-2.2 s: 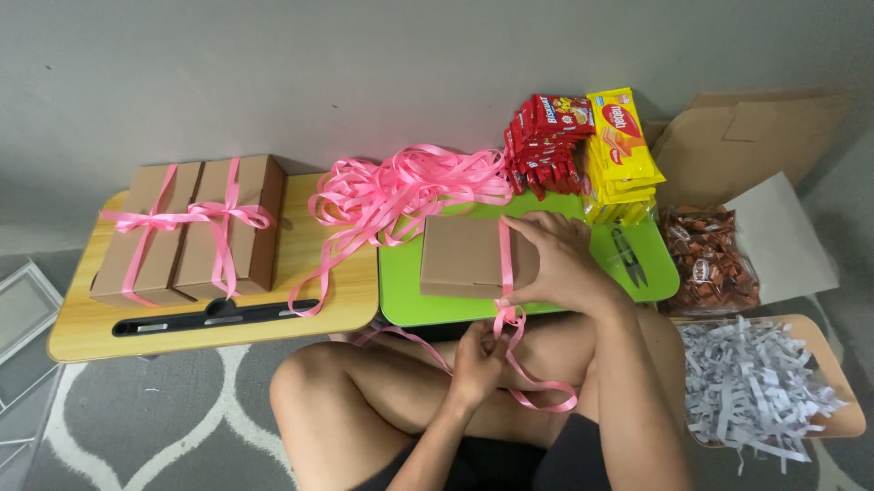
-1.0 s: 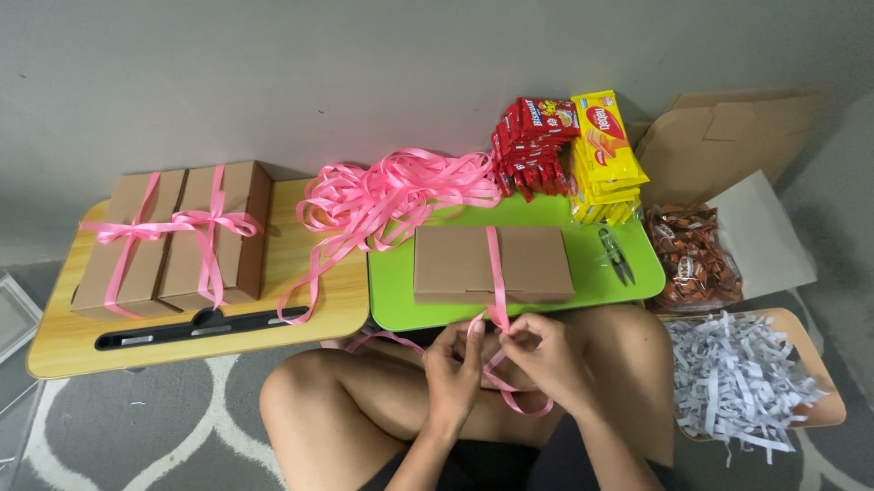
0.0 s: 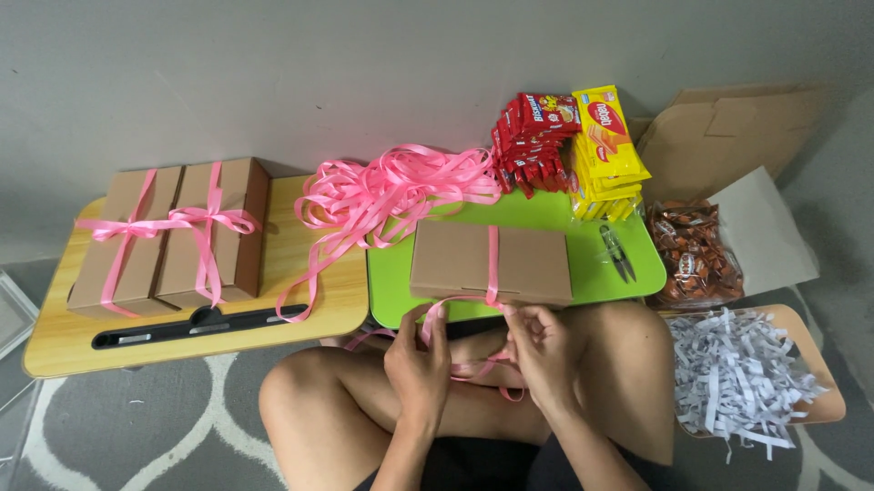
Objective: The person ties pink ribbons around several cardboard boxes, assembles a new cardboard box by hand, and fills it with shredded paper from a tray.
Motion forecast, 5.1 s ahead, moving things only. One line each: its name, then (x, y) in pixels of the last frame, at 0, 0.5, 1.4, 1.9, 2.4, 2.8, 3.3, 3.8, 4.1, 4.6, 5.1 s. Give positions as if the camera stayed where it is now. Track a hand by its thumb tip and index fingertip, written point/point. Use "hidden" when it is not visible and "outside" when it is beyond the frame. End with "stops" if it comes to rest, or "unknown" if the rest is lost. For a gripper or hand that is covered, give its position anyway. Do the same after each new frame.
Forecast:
brown cardboard box: (490, 262) (490, 263) (489, 262) (490, 247) (484, 247) (484, 246) (493, 244) (509, 241) (508, 244) (509, 249) (490, 257)
length of pink ribbon: (490, 300) (488, 300) (483, 297) (490, 283) (490, 284) (493, 283) (501, 284) (524, 279) (523, 280) (525, 283) (501, 293)
left hand: (439, 313)/(432, 310) (435, 321)/(414, 299) (439, 301)/(468, 219) (447, 297)/(458, 209) (446, 298)/(450, 212) (455, 298)/(448, 211) (467, 299)/(451, 213) (472, 318)/(457, 262) (484, 303)/(491, 303) (427, 273)/(447, 275) (428, 245)/(431, 253)
right hand: (509, 310)/(510, 326) (488, 310)/(488, 305) (482, 309)/(484, 308) (491, 290)/(490, 293) (489, 289)/(490, 293) (507, 271)/(504, 314) (502, 252)/(502, 286) (533, 251)/(526, 282) (532, 252)/(522, 282) (533, 265)/(523, 293) (507, 280)/(500, 307)

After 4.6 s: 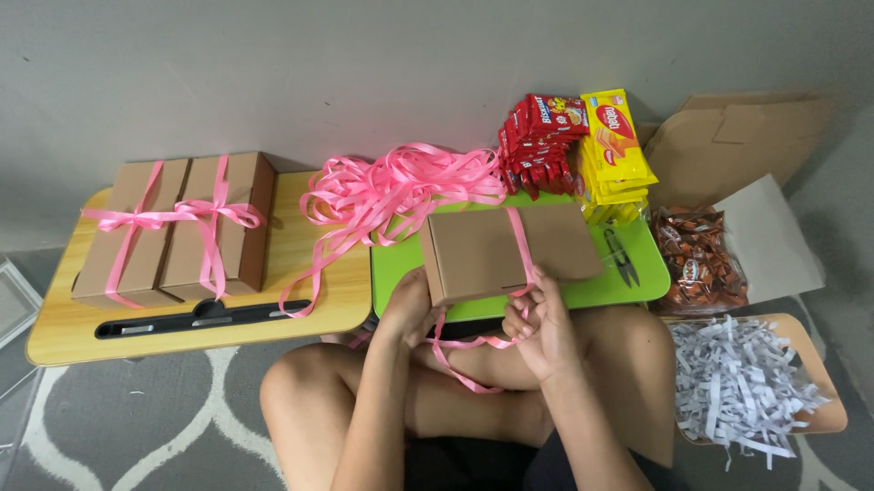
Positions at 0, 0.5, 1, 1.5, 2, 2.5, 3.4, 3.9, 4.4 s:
brown cardboard box: (513, 251) (494, 258) (474, 265) (490, 272) (471, 264) stops
length of pink ribbon: (529, 285) (504, 295) (483, 296) (495, 289) (483, 272) (489, 266) (473, 250) (465, 248) (464, 238)
left hand: (430, 272)/(449, 275) (433, 245)/(435, 252) (410, 251)/(417, 257) (442, 266)/(406, 259) (465, 261)/(472, 247) (484, 270)/(489, 258) (480, 232)/(472, 230) (478, 256)/(453, 222) (471, 237)/(467, 234)
right hand: (537, 268)/(527, 295) (511, 281)/(503, 309) (582, 267)/(582, 250) (572, 259)/(571, 251) (527, 261)/(509, 261) (523, 265)/(515, 262) (479, 252)/(477, 250) (473, 247)/(471, 237) (473, 240)/(475, 221)

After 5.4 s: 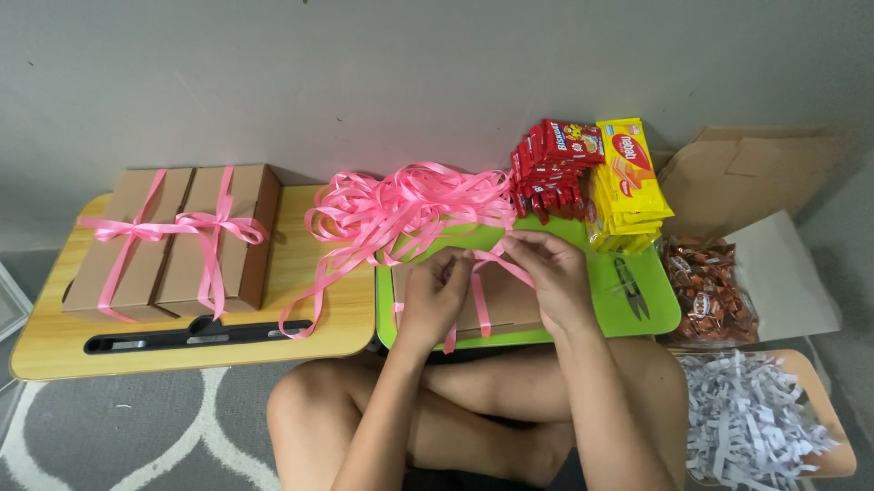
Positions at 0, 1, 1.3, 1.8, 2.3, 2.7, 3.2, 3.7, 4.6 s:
length of pink ribbon: (485, 258) (485, 263) (480, 264) (496, 265) (486, 268) (479, 273) (482, 275) (478, 268) (482, 261)
left hand: (470, 258)/(482, 267) (469, 254)/(476, 252) (453, 253)/(459, 246) (450, 261)/(465, 242) (471, 260)/(471, 264) (460, 255)/(460, 263) (470, 260)/(458, 257) (478, 283)/(472, 292) (479, 275)/(472, 273)
right hand: (508, 242)/(509, 232) (512, 255)/(503, 250) (491, 273)/(491, 256) (539, 247)/(541, 228) (536, 246)/(526, 236) (490, 272)/(487, 270) (506, 257)/(500, 271) (507, 255)/(500, 272) (509, 246)/(501, 258)

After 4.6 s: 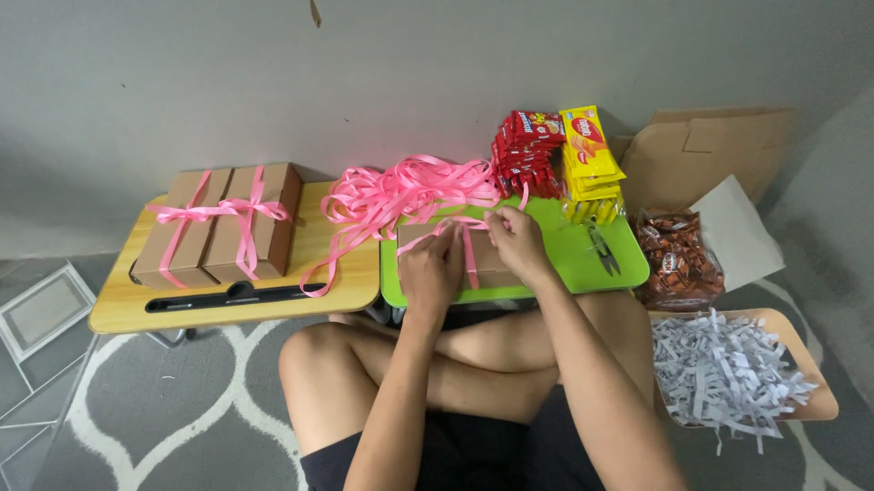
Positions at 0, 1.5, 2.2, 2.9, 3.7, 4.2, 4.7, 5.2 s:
length of pink ribbon: (466, 225) (467, 232) (466, 231) (467, 231) (477, 235) (479, 234) (481, 246) (478, 248)
left hand: (461, 230)/(456, 230) (448, 236)/(451, 233) (478, 254)/(470, 260) (478, 240)/(469, 247) (395, 250)/(387, 267) (415, 229)/(394, 238) (417, 238)/(402, 233) (415, 245)/(401, 244)
right hand: (490, 215)/(484, 227) (486, 227)/(482, 237) (488, 225)/(483, 237) (487, 222)/(483, 236) (496, 213)/(497, 223) (506, 221)/(517, 232) (510, 234)/(524, 241) (509, 230)/(520, 236)

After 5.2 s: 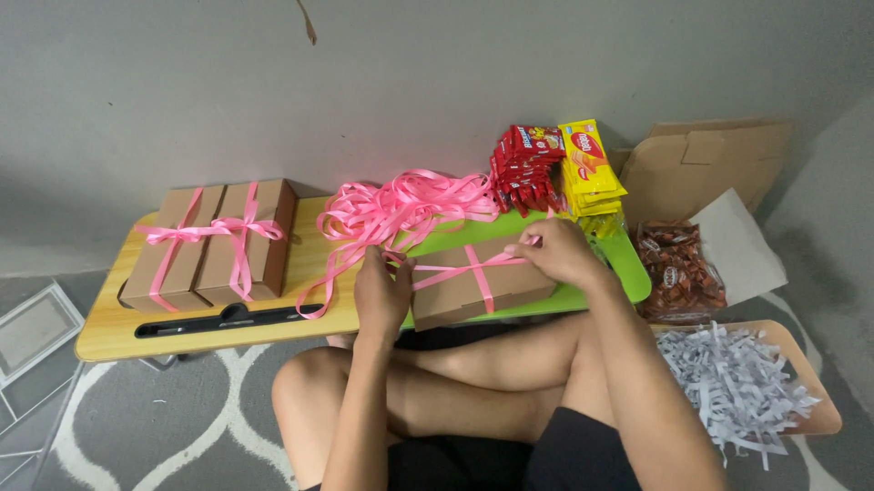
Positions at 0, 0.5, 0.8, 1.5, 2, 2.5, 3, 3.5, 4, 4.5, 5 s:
brown cardboard box: (479, 280) (480, 279) (478, 278) (475, 274) (480, 277) (478, 287) (478, 289) (484, 302) (486, 297) stops
length of pink ribbon: (477, 266) (476, 265) (475, 266) (477, 274) (484, 274) (480, 279) (481, 282) (487, 289) (488, 284) stops
left hand: (412, 263)/(397, 261) (410, 262)/(397, 261) (407, 265)/(395, 261) (460, 224)/(447, 214) (479, 231)/(465, 219) (484, 236)/(473, 223) (472, 245)/(462, 228) (456, 252)/(443, 233) (428, 260)/(420, 265) (416, 276)/(406, 259) (481, 285)/(445, 258)
right hand: (508, 247)/(519, 254) (509, 248)/(516, 250) (508, 255)/(523, 260) (490, 314)/(498, 326) (496, 313)/(507, 323) (509, 303)/(517, 321) (499, 307)/(503, 325) (515, 299)/(524, 316) (534, 267)/(533, 283) (529, 254)/(528, 268) (525, 256)/(524, 273)

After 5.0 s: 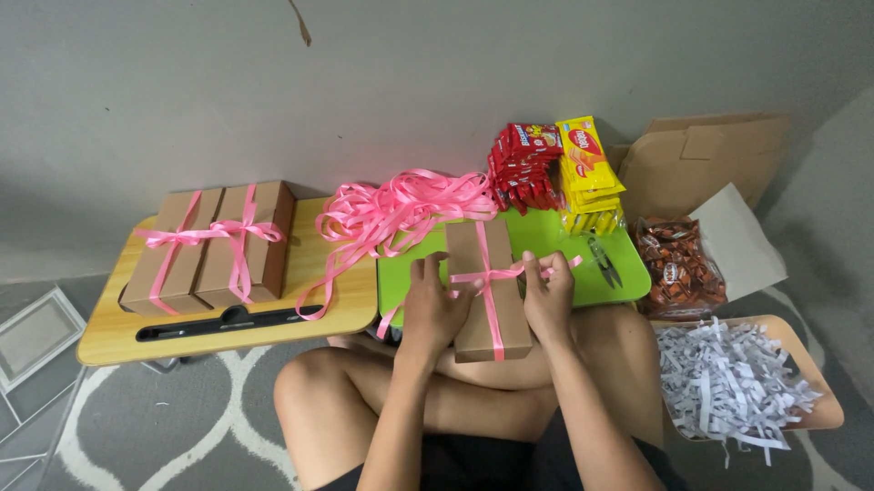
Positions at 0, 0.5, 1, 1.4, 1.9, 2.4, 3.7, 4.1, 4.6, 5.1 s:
left hand: (482, 283)/(445, 256) (471, 281)/(444, 298) (463, 273)/(454, 283) (480, 268)/(447, 273) (475, 268)/(442, 269) (477, 268)/(442, 267) (473, 262)/(443, 267) (473, 263)/(444, 266) (454, 234)/(446, 257) (460, 283)/(459, 268)
right hand: (525, 253)/(524, 270) (533, 258)/(533, 272) (527, 263)/(528, 278) (524, 268)/(528, 281) (525, 266)/(524, 280) (540, 261)/(547, 252) (485, 246)/(483, 254) (482, 249)/(482, 258) stops

